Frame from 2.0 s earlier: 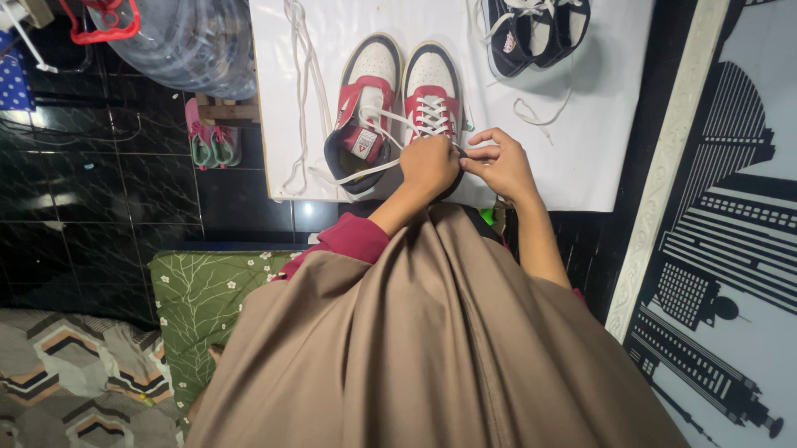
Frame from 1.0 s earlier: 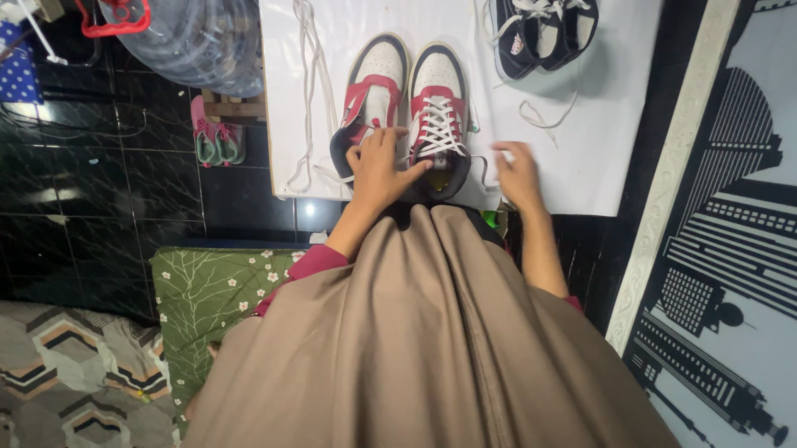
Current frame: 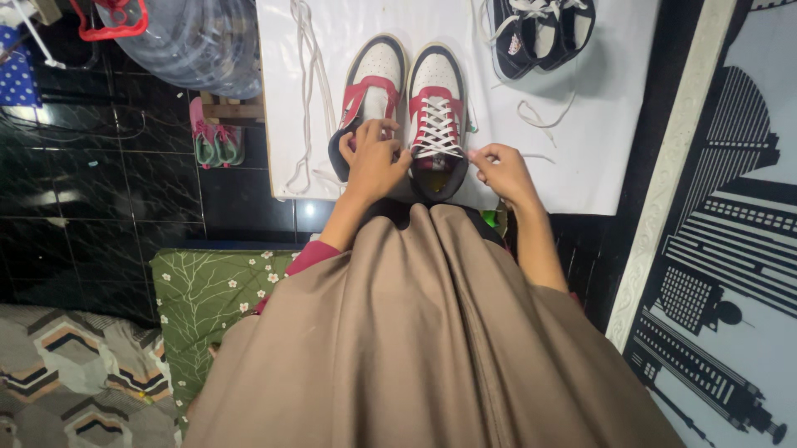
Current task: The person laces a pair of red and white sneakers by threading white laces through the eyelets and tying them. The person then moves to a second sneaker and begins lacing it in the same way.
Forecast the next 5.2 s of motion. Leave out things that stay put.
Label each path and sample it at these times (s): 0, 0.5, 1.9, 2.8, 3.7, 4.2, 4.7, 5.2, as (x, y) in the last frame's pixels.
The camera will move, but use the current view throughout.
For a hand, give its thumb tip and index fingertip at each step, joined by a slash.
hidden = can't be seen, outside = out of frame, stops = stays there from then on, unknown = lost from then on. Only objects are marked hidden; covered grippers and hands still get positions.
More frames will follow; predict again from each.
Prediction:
red and white sneaker: (436, 121) (435, 118) outside outside outside outside outside outside
white shoelace: (437, 131) (437, 127) outside outside outside outside outside outside
left hand: (407, 157)/(398, 161) (417, 152)/(409, 153) (453, 16)/(440, 24) outside/(436, 6) outside outside outside outside
right hand: (472, 155)/(473, 162) (482, 149)/(482, 154) (499, 14)/(501, 16) outside outside outside outside (569, 8)/(579, 6)

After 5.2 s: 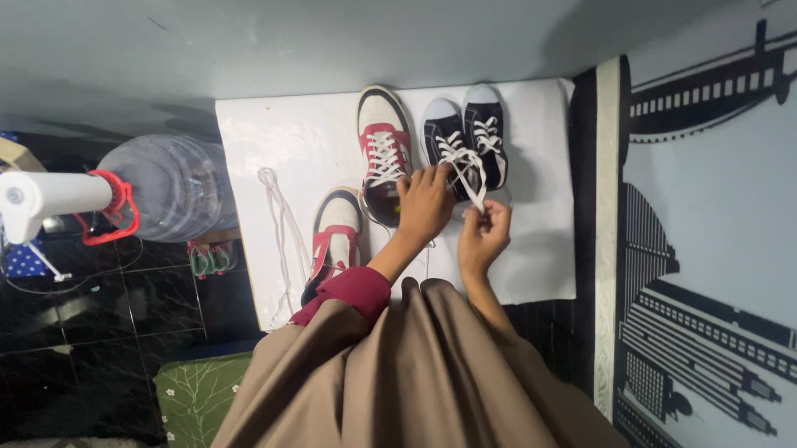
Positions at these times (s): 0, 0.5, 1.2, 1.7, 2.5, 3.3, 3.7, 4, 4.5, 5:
red and white sneaker: (385, 152) (385, 152) (383, 162) (389, 167) (389, 167) (390, 158) (379, 177) stops
red and white sneaker: (334, 239) (334, 239) (334, 239) (334, 239) (334, 239) (334, 239) (334, 239) (334, 239) (323, 266) (325, 285)
white shoelace: (385, 158) (385, 168) (381, 175) (386, 177) (390, 175) (390, 159) (372, 181) stops
left hand: (446, 192)/(447, 169) (433, 233)/(435, 213) (372, 212)/(362, 193) (384, 242)/(366, 224) (384, 145)/(397, 146) (358, 136)/(381, 139) (355, 196)/(360, 185) (305, 282)/(294, 268) (295, 308)/(290, 295) (305, 308)/(284, 301)
right hand: (472, 206)/(481, 205) (457, 237)/(466, 227) (405, 201)/(410, 192) (413, 217)/(423, 203) (424, 192)/(413, 195) (400, 122)/(400, 130) (405, 181)/(400, 174) (359, 274)/(368, 261) (338, 296)/(348, 292) (308, 306)/(311, 291)

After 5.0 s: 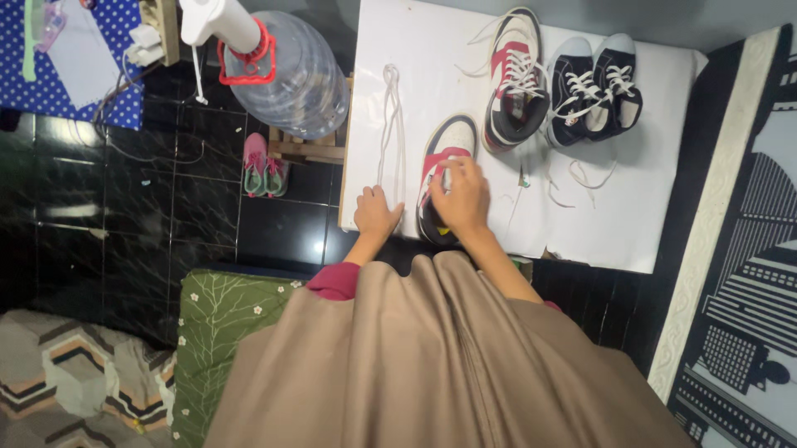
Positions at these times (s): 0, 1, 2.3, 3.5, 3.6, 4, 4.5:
red and white sneaker: (443, 174) (459, 184) stops
white shoelace: (391, 134) (420, 156) (476, 164) (502, 186) (503, 186) (516, 212) (511, 205)
left hand: (400, 206)/(381, 196) (423, 151)/(422, 144) (387, 112)/(399, 108) (422, 147)/(441, 144) (420, 145)/(433, 144) (452, 153)/(461, 163) (464, 176)/(460, 175)
right hand: (437, 179)/(444, 166) (436, 155)/(428, 154) (542, 197)/(538, 199) (518, 189)/(523, 203) (529, 188)/(534, 196) (515, 184)/(528, 170) (510, 165)/(506, 164)

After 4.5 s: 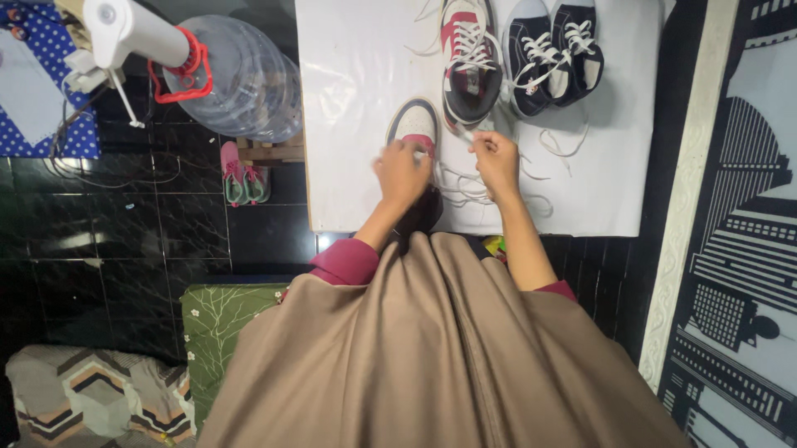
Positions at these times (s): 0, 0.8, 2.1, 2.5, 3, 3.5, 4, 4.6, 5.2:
white shoelace: (467, 182) (470, 189) (487, 195) (483, 197) (480, 192) (491, 198) stops
left hand: (427, 157)/(424, 156) (425, 159)/(420, 158) (405, 155)/(407, 155) (400, 156)/(404, 144) (398, 138)/(407, 144) (413, 155)/(408, 156) (409, 153)/(404, 157) (415, 151)/(406, 156) (428, 157)/(414, 144)
right hand: (475, 139)/(471, 138) (439, 144)/(446, 144) (417, 159)/(428, 148) (453, 139)/(454, 142) (413, 169)/(411, 167) (429, 162)/(433, 152) (429, 163)/(431, 153) (431, 162)/(432, 153) (439, 151)/(439, 150)

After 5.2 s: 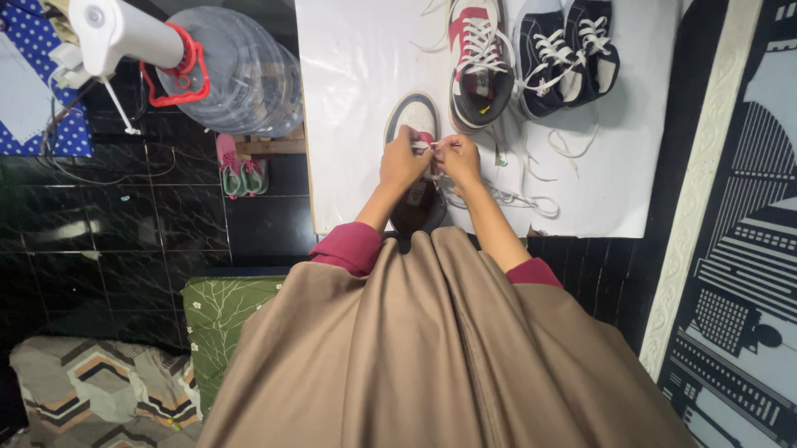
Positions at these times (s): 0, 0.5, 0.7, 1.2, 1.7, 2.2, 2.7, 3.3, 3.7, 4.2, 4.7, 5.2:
white shoelace: (498, 194) (473, 181) (469, 179) (481, 178) (457, 173) (474, 178) (487, 173) (481, 167) (500, 168) (484, 163) (461, 160) (445, 154)
left hand: (430, 149)/(415, 137) (418, 166)/(416, 149) (395, 140)/(393, 132) (443, 184)/(442, 158) (381, 146)/(363, 140) (434, 164)/(433, 139) (435, 169)/(430, 133) (432, 171)/(428, 132) (454, 186)/(442, 172) (407, 142)/(404, 135) (416, 138)/(427, 148) (425, 192)/(419, 141)
right hand: (441, 144)/(441, 143) (485, 143)/(486, 140) (487, 143)/(488, 142) (446, 171)/(442, 179) (447, 144)/(451, 144) (468, 146)/(468, 149) (525, 167)/(532, 160) (489, 142)/(496, 145) (466, 153)/(471, 137) (463, 186)/(465, 193) (467, 148)/(458, 136) (438, 160)/(434, 174)

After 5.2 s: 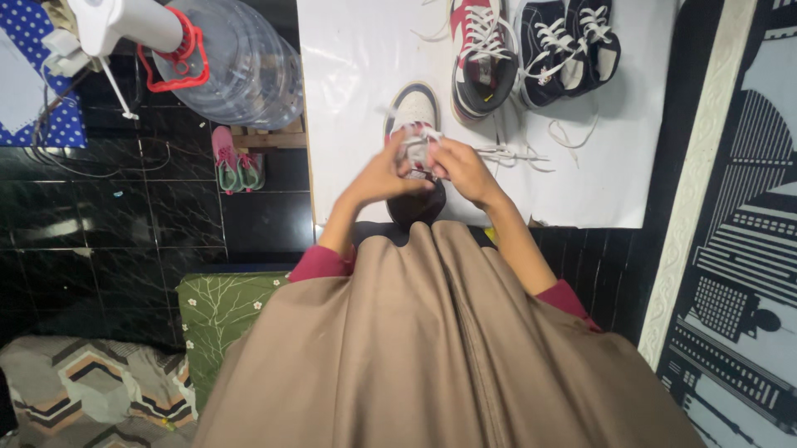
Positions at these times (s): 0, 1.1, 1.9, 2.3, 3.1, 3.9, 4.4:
white shoelace: (442, 147) (431, 135) (430, 141) (430, 140) stops
left hand: (423, 185)/(417, 133) (397, 161)/(389, 119) (405, 157)/(394, 137) (403, 140)/(398, 131) (398, 140)/(402, 132) (400, 144)/(389, 145) (406, 145)/(387, 146)
right hand: (436, 153)/(431, 167) (454, 137)/(460, 140) (440, 143)/(442, 142) (440, 141)/(442, 141) (453, 139)/(448, 142) (440, 138)/(440, 139) (457, 136)/(457, 136)

